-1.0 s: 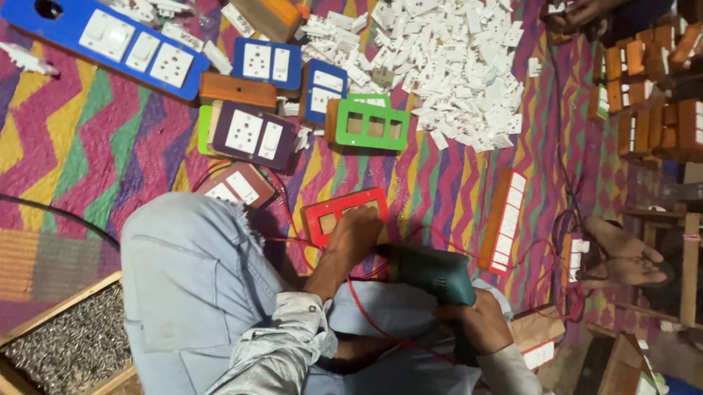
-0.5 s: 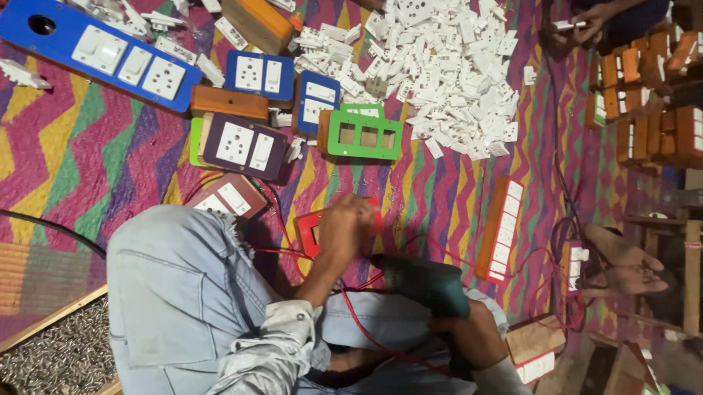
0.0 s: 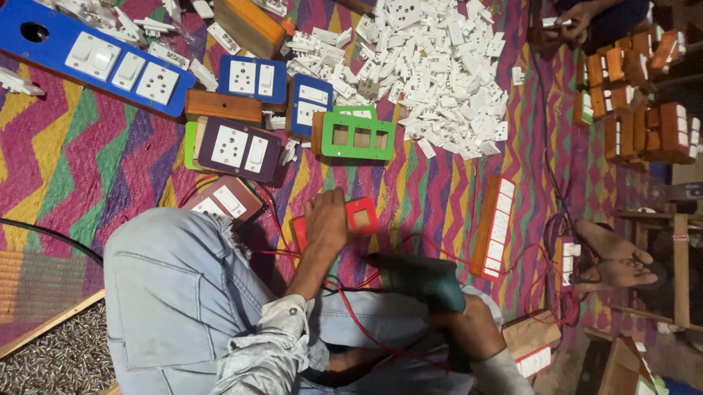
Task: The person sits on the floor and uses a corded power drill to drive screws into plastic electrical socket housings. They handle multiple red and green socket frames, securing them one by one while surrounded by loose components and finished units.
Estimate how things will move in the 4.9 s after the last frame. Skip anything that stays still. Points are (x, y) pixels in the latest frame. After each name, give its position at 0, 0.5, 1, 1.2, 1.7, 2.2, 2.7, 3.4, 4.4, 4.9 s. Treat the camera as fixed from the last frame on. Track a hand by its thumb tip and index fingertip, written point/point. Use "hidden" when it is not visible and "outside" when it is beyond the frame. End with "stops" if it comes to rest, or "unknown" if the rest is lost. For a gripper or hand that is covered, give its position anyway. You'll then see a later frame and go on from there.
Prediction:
teal corded power drill: (428, 282) (443, 278) (437, 253) (432, 250) (433, 241) (428, 236) (432, 235) (436, 271) (439, 271) (443, 282)
red socket frame housing: (335, 224) (331, 241) (330, 241) (329, 241) (328, 239) (329, 240) (330, 242) (335, 240) (342, 240) (353, 253)
left hand: (354, 223)/(343, 190) (340, 228)/(344, 214) (338, 230)/(343, 214) (337, 231)/(342, 214) (338, 234)/(342, 214) (345, 251)/(341, 215) (341, 244)/(333, 210) (364, 225)/(365, 223) (370, 213)/(352, 197) (323, 251)/(319, 231)
right hand: (431, 318)/(434, 312) (455, 319)/(449, 311) (442, 291)/(439, 285) (441, 289)/(439, 284) (447, 275)/(436, 268) (448, 272)/(445, 277) (452, 274)/(447, 268) (449, 308)/(454, 300) (450, 306)/(452, 301) (448, 318)/(449, 317)

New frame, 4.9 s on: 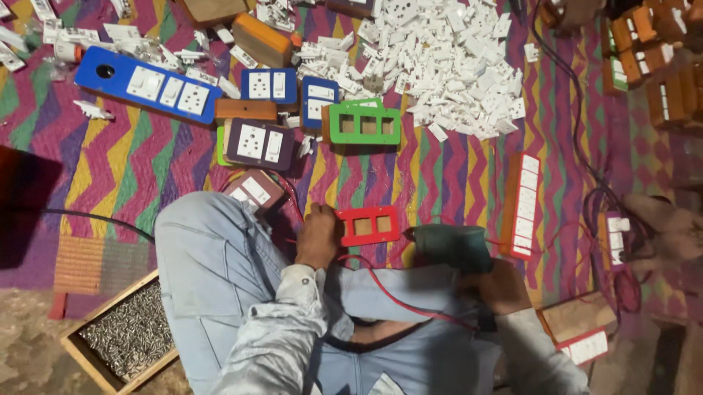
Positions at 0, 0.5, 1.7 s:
teal corded power drill: (456, 249) (461, 274) (430, 261)
red socket frame housing: (364, 226) (383, 229) (373, 227)
left hand: (336, 226)/(331, 208) (352, 231)/(358, 209) (348, 218)/(352, 208)
right hand: (462, 283)/(465, 284) (478, 318)/(473, 309) (441, 302)/(439, 293)

